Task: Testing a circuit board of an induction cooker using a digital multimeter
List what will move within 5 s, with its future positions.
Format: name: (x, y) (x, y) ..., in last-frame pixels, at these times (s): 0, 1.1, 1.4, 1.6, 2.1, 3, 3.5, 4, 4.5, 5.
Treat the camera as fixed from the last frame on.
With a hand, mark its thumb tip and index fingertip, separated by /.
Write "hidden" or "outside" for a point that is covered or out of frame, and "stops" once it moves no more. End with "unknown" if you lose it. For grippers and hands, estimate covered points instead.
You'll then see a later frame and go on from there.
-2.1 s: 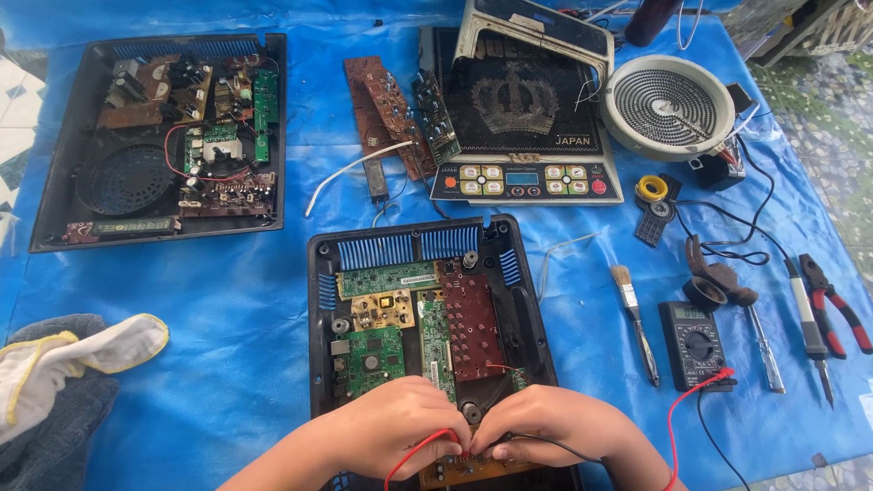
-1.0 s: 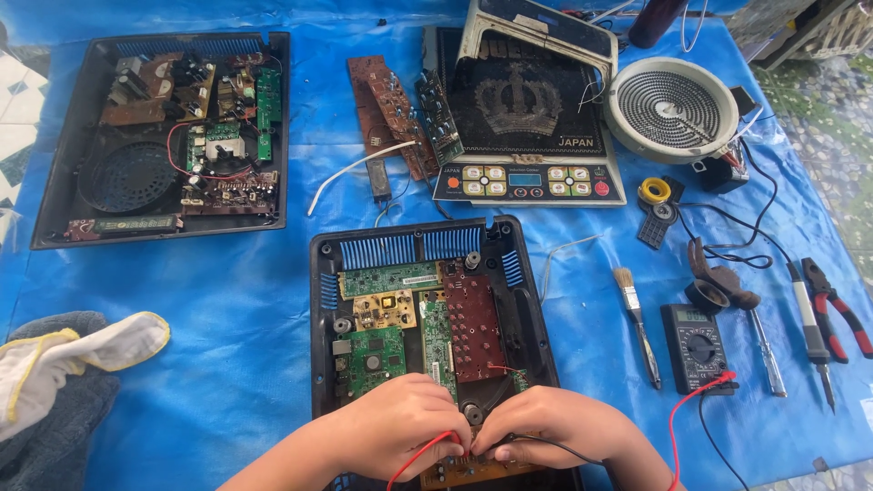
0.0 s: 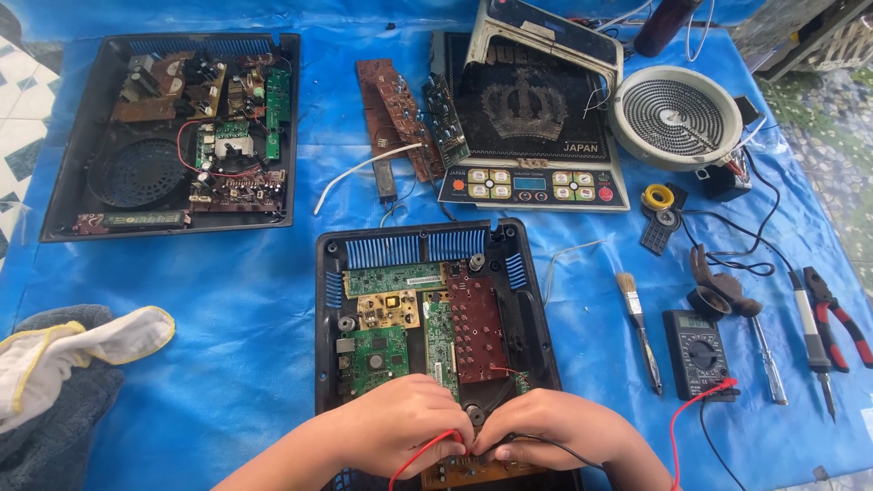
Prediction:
black multimeter probe with lead: (503, 441) (510, 421) (493, 429) (494, 429) (499, 425) hidden hidden hidden hidden hidden
left hand: (463, 447)/(463, 450) (463, 441)/(460, 439) (460, 437)/(456, 436) (465, 444)/(447, 439) (465, 435)/(455, 436) (467, 432)/(446, 440) (464, 428)/(435, 436) stops
right hand: (494, 452)/(471, 455) (506, 425)/(488, 428) (502, 429)/(478, 436) (479, 432)/(474, 445) (467, 426)/(475, 442) (470, 436)/(488, 446) (471, 433)/(501, 442) (473, 431)/(499, 440) (473, 432)/(492, 440) (476, 434)/(481, 440)

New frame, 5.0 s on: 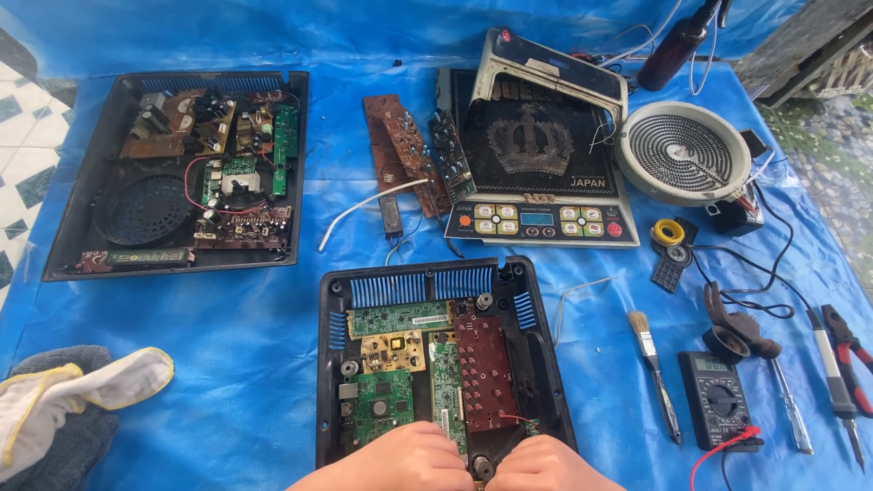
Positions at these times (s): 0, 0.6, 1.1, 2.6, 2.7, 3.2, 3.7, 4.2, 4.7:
left hand: (471, 490)/outside outside (475, 490)/outside (475, 490)/(452, 486) outside/(446, 488) outside outside outside outside

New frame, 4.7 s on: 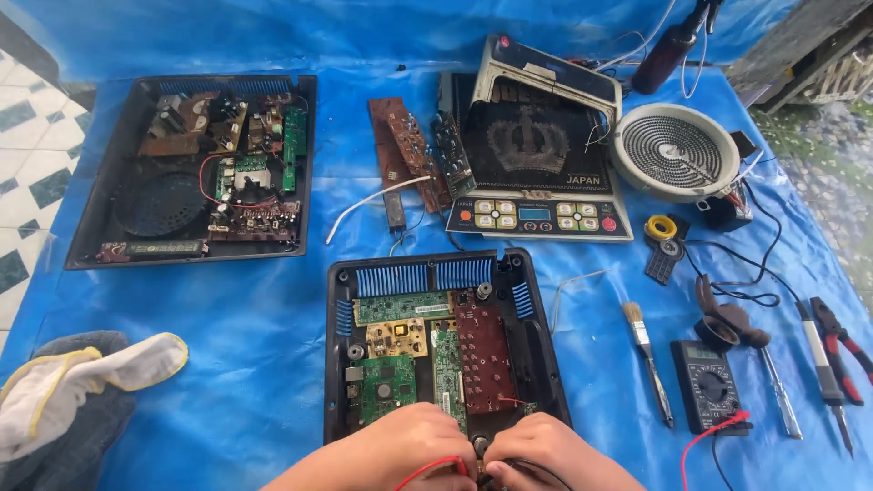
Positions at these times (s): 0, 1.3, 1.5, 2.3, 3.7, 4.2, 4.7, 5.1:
red multimeter probe with lead: (460, 465) (459, 465) (459, 465) (459, 465) (455, 463) (435, 483) (428, 465) (432, 453)
black multimeter probe with lead: (507, 464) (507, 463) (507, 463) (508, 464) (496, 467) (477, 484) (471, 463) (477, 466)
left hand: (477, 474)/(454, 485) (475, 479)/(454, 483) (475, 479)/(452, 481) (476, 477)/(459, 482) (476, 484)/(463, 472) (431, 488)/(429, 479) (426, 470)/(425, 468) (427, 467)/(429, 463)
right hand: (485, 460)/(496, 480) (484, 463)/(491, 472) (484, 463)/(494, 473) (484, 462)/(493, 472) (495, 450)/(496, 462) (488, 471)/(488, 480) (482, 455)/(487, 464) (482, 461)/(484, 462)

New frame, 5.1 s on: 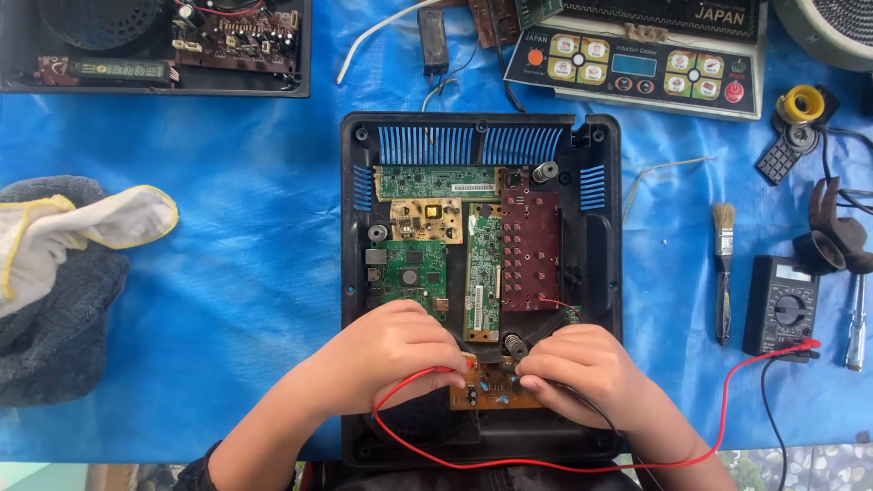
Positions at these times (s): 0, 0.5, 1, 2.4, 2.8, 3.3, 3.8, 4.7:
black multimeter probe with lead: (516, 379) (504, 373) (506, 374) (511, 369) (517, 372) (518, 369) (514, 374) (538, 356)
left hand: (461, 380)/(463, 374) (462, 384)/(460, 379) (463, 385)/(460, 377) (463, 392)/(468, 388) (463, 393)/(467, 391) (466, 391)/(467, 391) (472, 397)/(468, 390) (475, 392)/(473, 390)
right hand: (524, 378)/(523, 373) (523, 384)/(518, 376) (526, 386)/(521, 378) (524, 381)/(526, 376) (533, 382)/(531, 377) (532, 376)/(533, 374) (517, 409)/(527, 389) (526, 354)/(542, 362)

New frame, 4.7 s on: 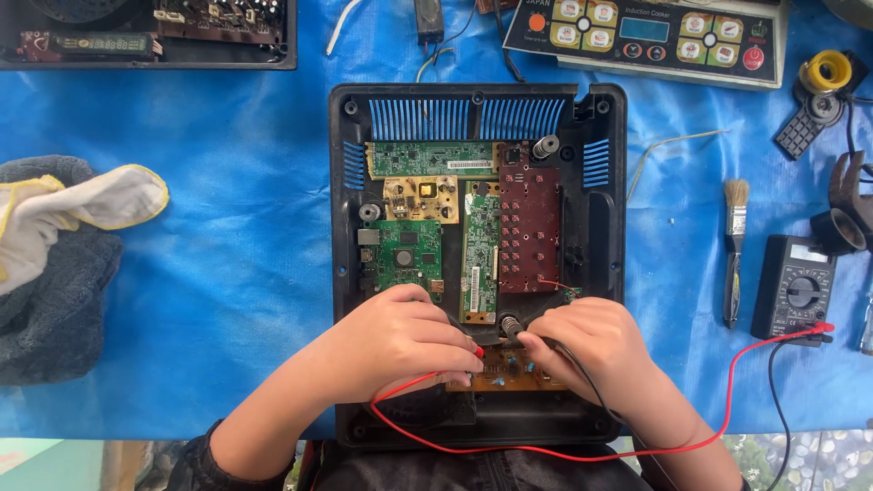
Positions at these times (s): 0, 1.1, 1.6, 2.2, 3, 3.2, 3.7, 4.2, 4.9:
red multimeter probe with lead: (477, 352) (474, 350) (474, 351) (477, 355) (478, 353) (481, 354) (447, 313) (411, 286) (513, 263)
black multimeter probe with lead: (535, 338) (515, 348) (517, 347) (521, 347) (518, 345) (522, 344) (553, 298) (454, 257) (557, 256)
left hand: (468, 374)/(466, 372) (463, 374)/(467, 364) (462, 376)/(468, 367) (470, 378)/(470, 370) (475, 378)/(468, 368) (483, 386)/(478, 363) (430, 346)/(442, 325) (398, 312)/(408, 291) (490, 280)/(507, 275)
right hand: (522, 336)/(539, 344) (523, 355)/(525, 354) (533, 348)/(534, 346) (538, 348)/(540, 350) (539, 357)/(537, 352) (543, 356)/(542, 351) (632, 306)/(595, 296) (486, 253)/(465, 253) (614, 244)/(589, 255)

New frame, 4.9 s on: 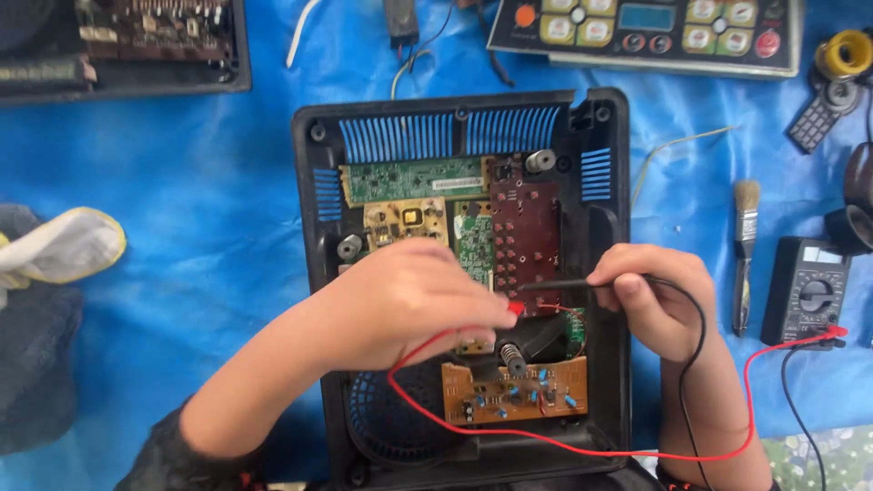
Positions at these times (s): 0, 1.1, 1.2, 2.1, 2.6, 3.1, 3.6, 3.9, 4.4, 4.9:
red multimeter probe with lead: (513, 310) (507, 258) (506, 258) (505, 256) (508, 255) (503, 252) (503, 256) stops
black multimeter probe with lead: (559, 285) (546, 260) (546, 260) (543, 261) (546, 261) stops
left hand: (488, 330)/(507, 323) (491, 287)/(497, 285) (491, 289)/(496, 285) (491, 281)/(490, 284) (489, 275)/(490, 282) (490, 280)/(482, 286) stops
right hand: (623, 276)/(594, 281) (590, 282)/(573, 278) (588, 282)/(572, 278) (586, 282)/(573, 279) (593, 280)/(578, 277) (591, 280)/(575, 276) (591, 281)/(577, 278) (590, 282)/(576, 279) (587, 287)/(575, 280) (593, 280)/(581, 280)

